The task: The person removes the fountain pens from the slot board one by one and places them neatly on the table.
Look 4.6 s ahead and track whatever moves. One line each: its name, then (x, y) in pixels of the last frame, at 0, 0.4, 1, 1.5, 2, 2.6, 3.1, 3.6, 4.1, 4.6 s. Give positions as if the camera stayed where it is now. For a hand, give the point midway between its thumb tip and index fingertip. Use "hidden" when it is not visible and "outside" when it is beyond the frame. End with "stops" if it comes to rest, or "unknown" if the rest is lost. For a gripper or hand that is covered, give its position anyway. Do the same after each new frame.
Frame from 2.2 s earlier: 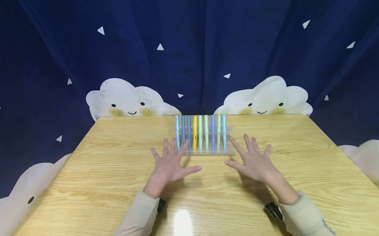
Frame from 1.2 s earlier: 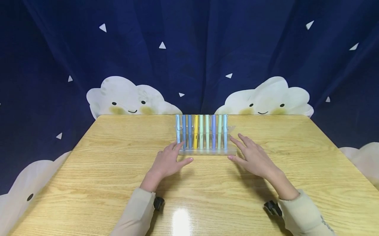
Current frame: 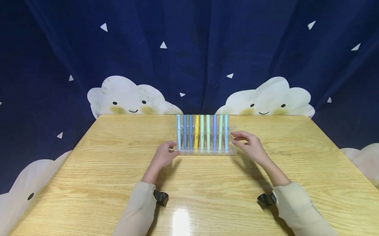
light blue fountain pen: (226, 132) (226, 132) (226, 132) (226, 132) (226, 132) (226, 133) (226, 132) (229, 130) (234, 129) (237, 133)
right hand: (233, 138) (233, 136) (232, 132) (229, 131) (227, 131) (226, 131) (227, 130) (230, 127) (235, 125) (237, 128)

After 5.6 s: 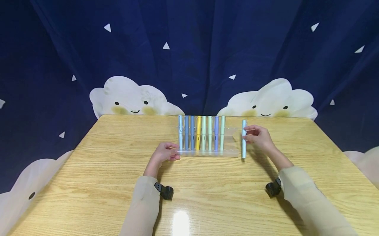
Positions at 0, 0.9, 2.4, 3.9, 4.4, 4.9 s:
light blue fountain pen: (244, 139) (242, 146) (239, 150) stops
right hand: (246, 133) (243, 141) (243, 134) (227, 133) (223, 133) (222, 134)

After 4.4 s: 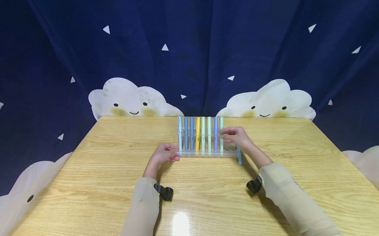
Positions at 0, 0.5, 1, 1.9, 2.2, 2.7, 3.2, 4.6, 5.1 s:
mint green fountain pen: (221, 135) (222, 135) (223, 134) (226, 132) (228, 131) (233, 131) (238, 134) (246, 144) (246, 147)
right hand: (222, 134) (222, 135) (223, 134) (226, 131) (228, 130) (232, 129) (237, 131) (247, 136) (246, 139)

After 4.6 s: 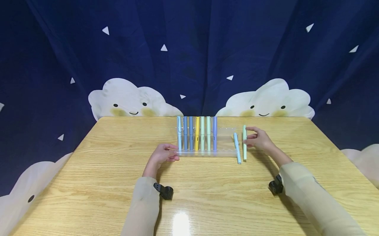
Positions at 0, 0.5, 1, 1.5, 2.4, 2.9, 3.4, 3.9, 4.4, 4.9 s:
mint green fountain pen: (245, 143) (244, 146) (244, 147) (243, 148) (244, 152) stops
right hand: (246, 135) (245, 139) (244, 140) (244, 141) (247, 136) (244, 134) (237, 133) (228, 134) (219, 136) (216, 136)

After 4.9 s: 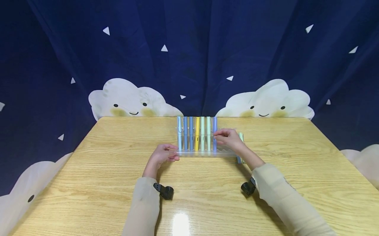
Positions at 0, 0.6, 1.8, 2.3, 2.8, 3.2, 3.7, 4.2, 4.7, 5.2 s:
lavender purple fountain pen: (215, 134) (216, 134) (217, 133) (220, 131) (225, 131) (229, 132) (237, 133) (245, 134) (248, 137) (248, 141)
right hand: (216, 136) (216, 136) (218, 134) (221, 132) (224, 131) (228, 130) (236, 130) (245, 129) (249, 133) (249, 135)

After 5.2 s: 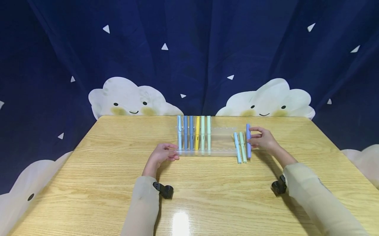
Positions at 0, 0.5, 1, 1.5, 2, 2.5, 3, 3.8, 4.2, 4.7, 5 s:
lavender purple fountain pen: (249, 141) (248, 144) (247, 146) (247, 146) (248, 150) stops
right hand: (250, 135) (250, 138) (249, 141) (249, 142) (251, 137) (248, 131) (240, 130) (224, 128) (220, 127) (213, 128) (211, 128)

